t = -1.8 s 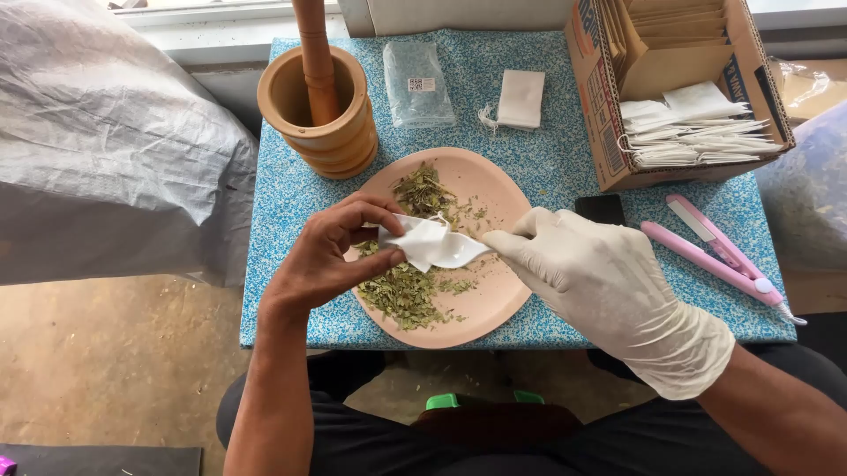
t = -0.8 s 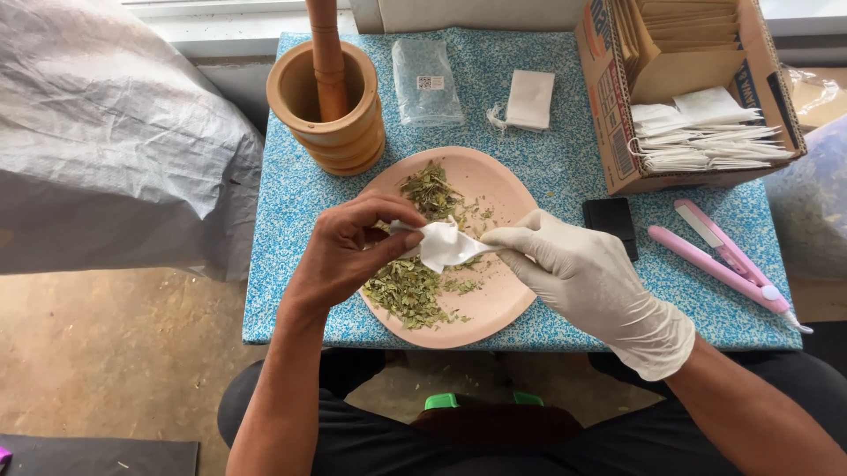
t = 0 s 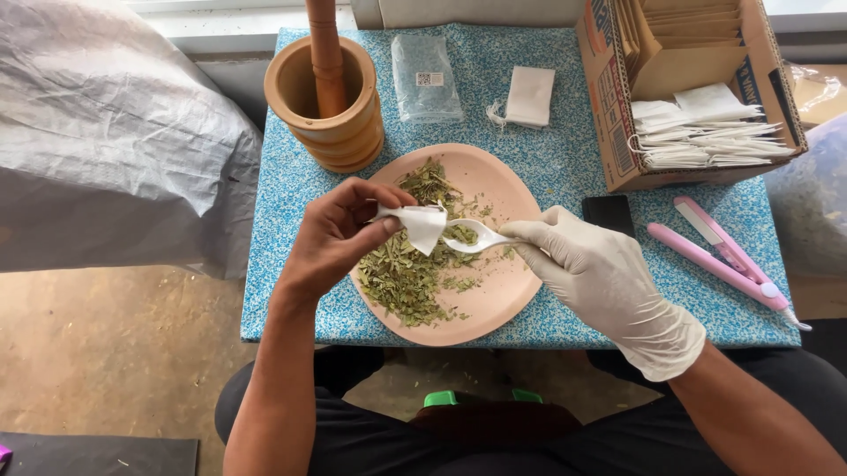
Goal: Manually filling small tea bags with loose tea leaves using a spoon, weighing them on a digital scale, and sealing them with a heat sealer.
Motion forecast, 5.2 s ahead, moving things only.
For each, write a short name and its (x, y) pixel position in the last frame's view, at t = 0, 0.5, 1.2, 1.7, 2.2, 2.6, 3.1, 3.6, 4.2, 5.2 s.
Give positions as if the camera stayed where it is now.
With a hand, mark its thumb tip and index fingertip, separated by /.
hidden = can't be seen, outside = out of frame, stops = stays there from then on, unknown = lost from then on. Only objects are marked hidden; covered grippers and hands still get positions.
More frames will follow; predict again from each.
white tea bag with string: (420, 226) (399, 206) (601, 210) (623, 217) (623, 217) (623, 217) (623, 217) (631, 199) (477, 197) (423, 200)
white plastic spoon: (494, 238) (481, 265) (485, 270) (485, 270) (485, 270) (485, 270) (485, 270) (485, 270) (485, 270) (512, 238)
left hand: (397, 225)/(395, 209) (374, 210)/(368, 191) (464, 206)/(461, 173) (353, 162)/(336, 135) (336, 162)/(327, 146) (341, 163)/(334, 149) (340, 163)/(335, 149) (435, 207)/(443, 186) (460, 215)/(478, 202) (405, 194)/(412, 193)
right hand: (518, 247)/(504, 227) (500, 268)/(494, 263) (636, 220)/(618, 181) (704, 217)/(702, 180) (704, 266)/(731, 216) (721, 251)/(752, 213) (665, 240)/(674, 216) (659, 226)/(653, 158) (567, 192)/(566, 122) (539, 233)/(530, 237)

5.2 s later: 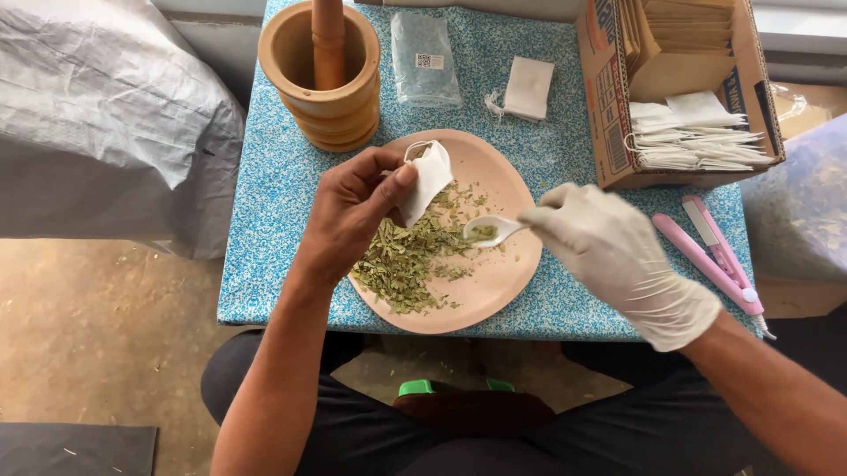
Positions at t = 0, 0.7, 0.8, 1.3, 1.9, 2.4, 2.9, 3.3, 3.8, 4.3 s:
white tea bag with string: (426, 181) (450, 215) (454, 218) (474, 235) (455, 209) (473, 187) (532, 220) (617, 188) (611, 193) (619, 194)
white plastic spoon: (511, 226) (528, 204) (527, 204) (514, 199) (551, 191) (483, 259) stops
left hand: (411, 173)/(417, 173) (438, 201)/(453, 183) (443, 202)/(459, 189) (452, 218)/(470, 199) (429, 200)/(442, 184) (448, 192)/(453, 178) (522, 237)/(522, 225) (410, 160)/(413, 133) (356, 138)/(359, 124) (352, 139)/(355, 124)
right hand: (537, 222)/(527, 226) (568, 199)/(542, 184) (562, 196)/(537, 185) (611, 160)/(587, 201) (583, 202)/(569, 180) (500, 264)/(507, 231) (542, 227)/(539, 219) (646, 201)/(646, 198) (631, 207)/(635, 202) (640, 207)/(637, 204)

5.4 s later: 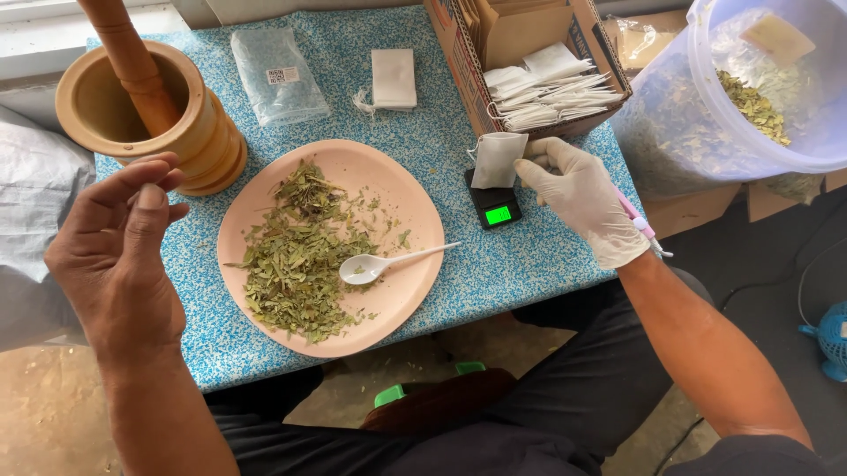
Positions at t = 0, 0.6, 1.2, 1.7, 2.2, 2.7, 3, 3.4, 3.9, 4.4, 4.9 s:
white tea bag with string: (498, 160) (474, 188) (476, 188) (491, 193) (495, 193) (488, 191) stops
left hand: (157, 184)/(159, 169) (157, 188)/(154, 171) (142, 185)/(141, 170) (147, 187)/(142, 174) (142, 188)/(135, 173) (128, 191)/(127, 177) (121, 192)/(124, 175) (125, 190)/(121, 179) (117, 193)/(114, 180) stops
right hand: (518, 164)/(513, 159) (496, 189)/(505, 193) (542, 175)/(512, 153) (519, 193)/(499, 177) (551, 173)/(527, 155) (506, 181)/(518, 164) (515, 170)/(529, 169) (545, 161)/(535, 159) (532, 172)/(523, 169) (534, 170)/(514, 159) (544, 170)/(519, 159)

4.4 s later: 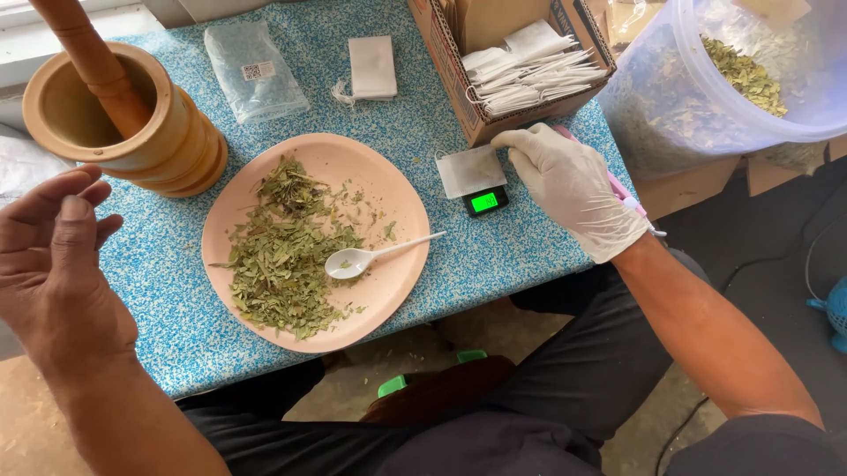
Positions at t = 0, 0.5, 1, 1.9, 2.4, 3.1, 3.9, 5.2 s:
white tea bag with string: (470, 171) (470, 171) (470, 171) (465, 183) (495, 153) (482, 161) (493, 178) (493, 178)
right hand: (517, 152)/(497, 142) (526, 152)/(501, 142) (463, 219)/(506, 123) (468, 218)/(473, 173) (517, 135)/(511, 132) (508, 149)/(503, 141) (523, 166)/(527, 166) (555, 156)/(592, 177)

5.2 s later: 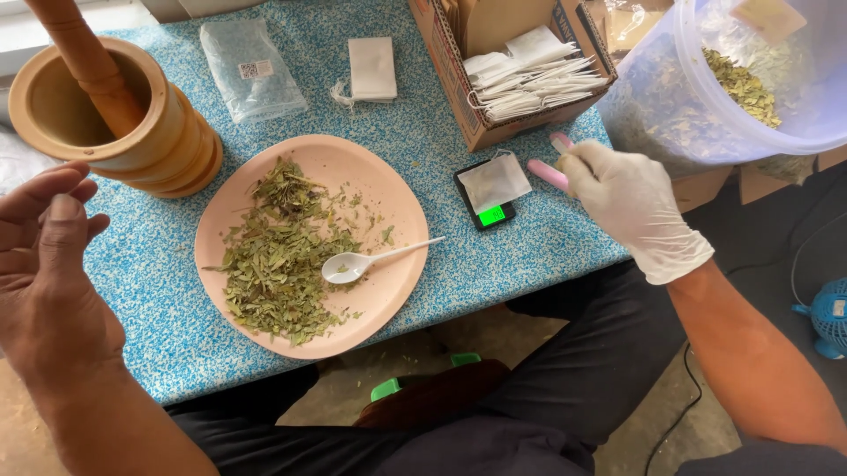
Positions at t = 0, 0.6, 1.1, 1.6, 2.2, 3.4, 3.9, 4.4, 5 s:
white tea bag with string: (494, 182) (482, 180) (357, 218) (354, 209) (302, 181) (339, 208) (355, 228) (355, 232) hidden
pink heat sealer: (562, 172) (562, 172) (562, 172) (562, 172) hidden (414, 204) (401, 187) (394, 187) (390, 192)
left hand: (67, 200)/(68, 180) (221, 194)/(209, 175) (336, 234)/(317, 181) (312, 207)/(306, 190) (286, 197)/(291, 186) (343, 228)/(287, 160) (358, 229)/(314, 166) (358, 227)/(313, 166) (365, 232)/(348, 178)
right hand: (554, 164)/(591, 186) (514, 175)/(520, 186) (394, 203)/(399, 199) (394, 192)/(382, 206) (476, 120)/(468, 94) (424, 227)/(402, 186) (407, 220)/(385, 193) (402, 222)/(378, 193) (409, 225)/(377, 186)

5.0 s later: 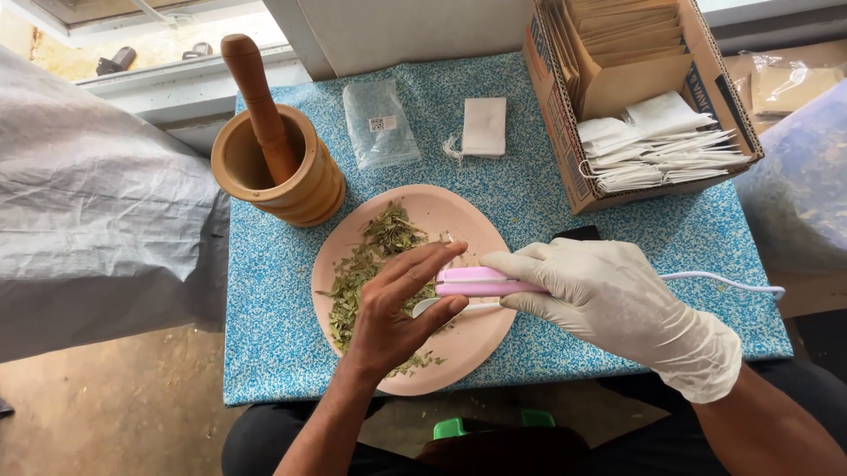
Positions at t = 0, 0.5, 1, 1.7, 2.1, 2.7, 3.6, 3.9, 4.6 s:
white tea bag with string: hidden hidden hidden (471, 286) (456, 285) (455, 275) hidden hidden (447, 199)
pink heat sealer: (503, 282) (499, 283) (496, 276) (495, 272) (483, 271) (482, 248) (467, 173) (457, 165) (486, 170)
left hand: (466, 298)/(459, 247) (461, 300)/(459, 261) (459, 293)/(441, 225) (453, 286)/(463, 264) (453, 286)/(456, 272) (447, 281)/(452, 265) (436, 187)/(443, 174) (423, 190)/(432, 167) (436, 200)/(442, 174)
right hand: (509, 296)/(483, 255) (499, 304)/(491, 254) (499, 291)/(487, 248) (500, 292)/(484, 249) (494, 291)/(477, 260) (490, 271)/(473, 248) (484, 206)/(475, 156) (472, 195)/(464, 150) (486, 201)/(483, 155)

